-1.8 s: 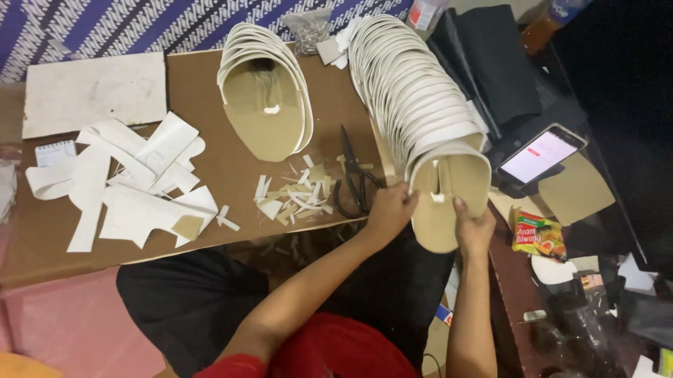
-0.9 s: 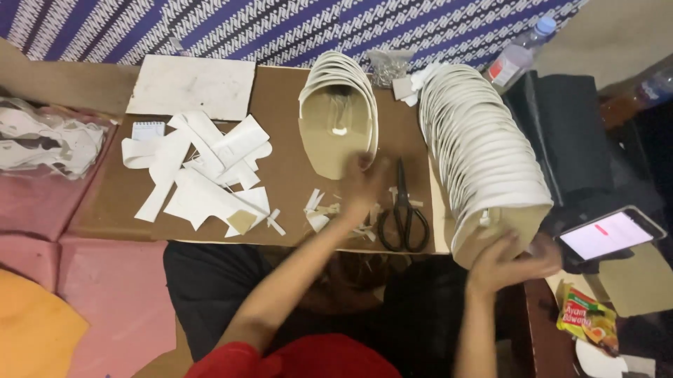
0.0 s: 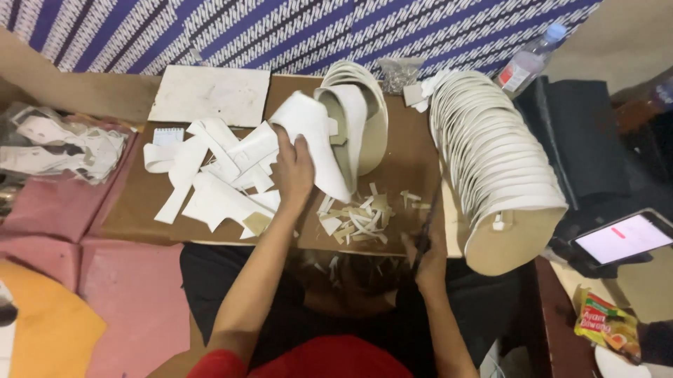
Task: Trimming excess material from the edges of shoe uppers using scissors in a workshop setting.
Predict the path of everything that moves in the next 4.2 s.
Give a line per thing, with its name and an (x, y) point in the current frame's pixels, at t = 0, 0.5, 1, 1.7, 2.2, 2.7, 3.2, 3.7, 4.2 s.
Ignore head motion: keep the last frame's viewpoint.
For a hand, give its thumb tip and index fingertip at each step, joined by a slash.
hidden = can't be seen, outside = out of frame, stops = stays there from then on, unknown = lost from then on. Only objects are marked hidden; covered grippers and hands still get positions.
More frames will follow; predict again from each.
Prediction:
large black scissors: (425, 233) (417, 200) (405, 222) (403, 222) (388, 295) (373, 278) (378, 282) (373, 284) (391, 273)
white shoe upper with tan lining: (313, 145) (352, 248) (336, 261) (332, 255) (308, 234) (326, 243) (326, 251) (327, 254) (323, 250)
left hand: (307, 135)/(292, 127) (329, 228)/(333, 204) (334, 251)/(344, 226) (326, 231)/(320, 210) (304, 224)/(299, 193) (328, 239)/(324, 204) (336, 244)/(333, 211) (336, 247)/(334, 217) (313, 245)/(316, 216)
right hand: (403, 230)/(413, 227) (359, 216)/(387, 212) (371, 246)/(387, 236) (372, 246)/(383, 239) (387, 324)/(389, 307) (384, 319)/(356, 266) (396, 274)/(369, 269) (381, 323)/(351, 292) (394, 311)/(373, 287)

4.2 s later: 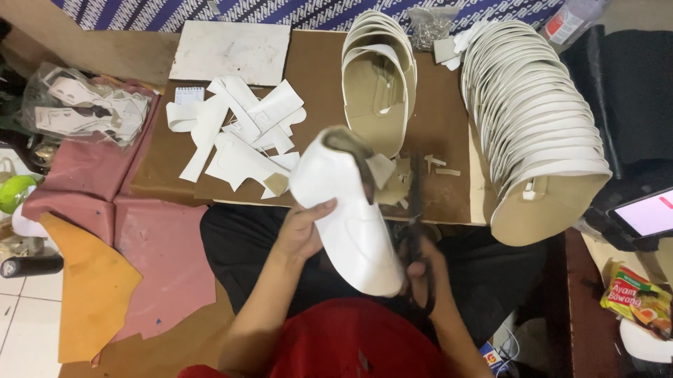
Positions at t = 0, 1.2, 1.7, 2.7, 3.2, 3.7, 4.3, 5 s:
large black scissors: (414, 236) (426, 197) (389, 255) (386, 255) (389, 256) (390, 258) (394, 265) (399, 269)
white shoe upper with tan lining: (345, 212) (348, 182) (329, 154) (344, 170) (345, 172) (347, 174) (343, 185) (343, 189)
left hand: (336, 205)/(339, 178) (377, 204)/(352, 174) (343, 184)/(331, 150) (356, 207)/(345, 158) (359, 203)/(356, 162) (359, 206)/(361, 173) (360, 205)/(372, 196) (360, 207)/(370, 196)
right hand: (417, 273)/(395, 250) (374, 208)/(401, 208) (382, 278)/(375, 269) (400, 276)/(367, 271) (406, 285)/(383, 287) (399, 290)/(386, 293) (404, 290)/(389, 301) (413, 292)/(389, 304)

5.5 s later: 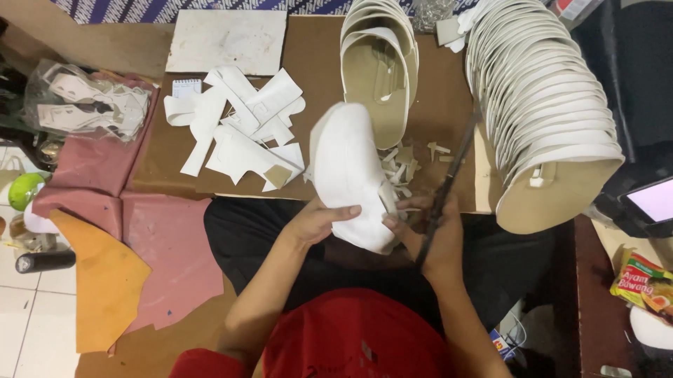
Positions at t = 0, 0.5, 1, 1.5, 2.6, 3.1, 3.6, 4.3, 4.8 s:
large black scissors: (443, 194) (443, 187) (444, 165) (445, 168) (445, 168) (445, 168) (445, 168) (440, 159) (417, 240)
white shoe upper with tan lining: (351, 178) (315, 162) (334, 153) (385, 162) (560, 225) (551, 181) (554, 181) (554, 195) (554, 195)
white shoe upper with tan lining: (375, 86) (375, 86) (375, 86) (375, 86) (375, 86) (375, 86) (375, 86) (338, 125) (353, 195)
left hand: (360, 213)/(365, 179) (305, 163)/(321, 150) (294, 155)/(324, 137) (324, 158)/(356, 148) (521, 212)/(500, 214) (516, 161)/(502, 155) (468, 136)/(450, 117) (326, 117)/(331, 102) (337, 185)/(347, 158)
right hand: (386, 216)/(420, 196) (397, 213)/(427, 203) (439, 182)/(457, 172) (405, 172)/(421, 148) (594, 212)/(615, 210) (578, 173)/(613, 166) (529, 174)/(551, 173) (437, 184)/(455, 174) (410, 249)/(405, 222)

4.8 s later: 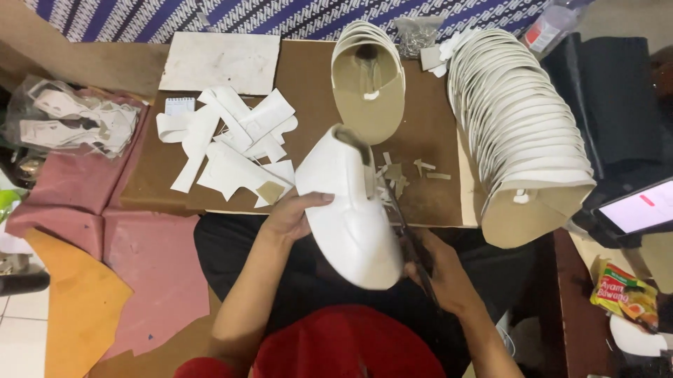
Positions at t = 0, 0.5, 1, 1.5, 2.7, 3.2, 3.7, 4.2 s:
large black scissors: (412, 250) (401, 249) (400, 242) (400, 246) (438, 192) (419, 203) (393, 264) (388, 258)
white shoe upper with tan lining: (348, 208) (347, 204) (349, 207) (352, 211) (366, 226) (350, 180) (318, 165) (340, 175)
left hand: (332, 198)/(341, 172) (350, 203)/(344, 164) (364, 203)/(356, 170) (367, 205)/(360, 171) (356, 251)/(365, 232) (315, 197)/(339, 186) (330, 201)/(329, 164) (351, 218)/(348, 181)
right hand: (404, 260)/(398, 234) (393, 266)/(390, 254) (400, 250)/(374, 227) (388, 257)/(366, 252) (409, 192)/(408, 207) (379, 225)/(401, 217) (394, 297)/(379, 278) (387, 292)/(372, 279)

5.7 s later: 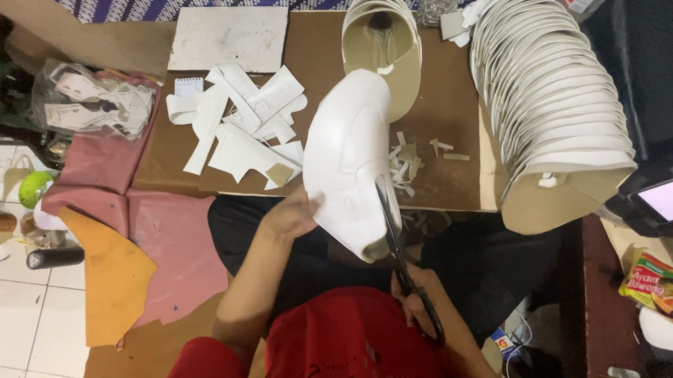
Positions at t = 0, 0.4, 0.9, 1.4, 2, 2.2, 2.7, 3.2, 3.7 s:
large black scissors: (400, 260) (401, 266) (405, 272) (403, 277) (402, 278) (429, 273) (451, 216) (418, 219) (455, 189)
white shoe upper with tan lining: (350, 166) (348, 178) (349, 182) (347, 193) (345, 203) (353, 198) (369, 196) (364, 201) (354, 196)
left hand: (336, 206)/(351, 165) (357, 198)/(362, 164) (359, 203)/(370, 175) (363, 208)/(377, 188) (364, 212)/(377, 200) (359, 207)/(370, 188) (371, 221)/(375, 189) (370, 227)/(371, 203) (357, 201)/(345, 168)
right hand: (401, 299)/(398, 297) (422, 304)/(400, 298) (420, 304)/(403, 305) (412, 308)/(398, 310) (431, 310)/(399, 318) (414, 305)/(407, 297) (406, 212)/(433, 212) (390, 220)/(418, 218) (401, 220)/(431, 206)

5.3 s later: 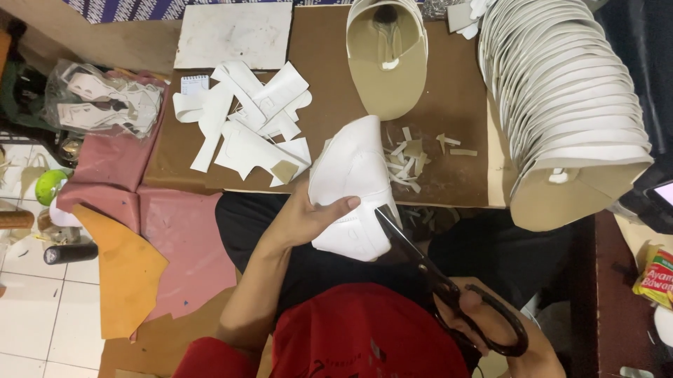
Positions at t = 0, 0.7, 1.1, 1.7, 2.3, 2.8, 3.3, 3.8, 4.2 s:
large black scissors: (440, 281) (447, 148) stops
white shoe upper with tan lining: (351, 189) (342, 175) (396, 192) (411, 164) (431, 171) (565, 226) (551, 193) (539, 190) (541, 183)
left hand: (356, 198)/(355, 172) (327, 156)/(332, 145) (355, 165)/(372, 164) (368, 173)/(372, 170) (390, 162)/(388, 145) (530, 218)/(504, 224) (531, 176)/(500, 149) (521, 152)/(491, 115) (528, 141)/(488, 101)
right hand: (466, 289)/(457, 321) (439, 166)/(460, 160) (414, 167)/(436, 139) (459, 158)/(464, 154) (487, 167)/(499, 163) (615, 225)/(615, 234) (603, 178)/(618, 182) (603, 161)/(618, 171) (593, 141)/(625, 124)

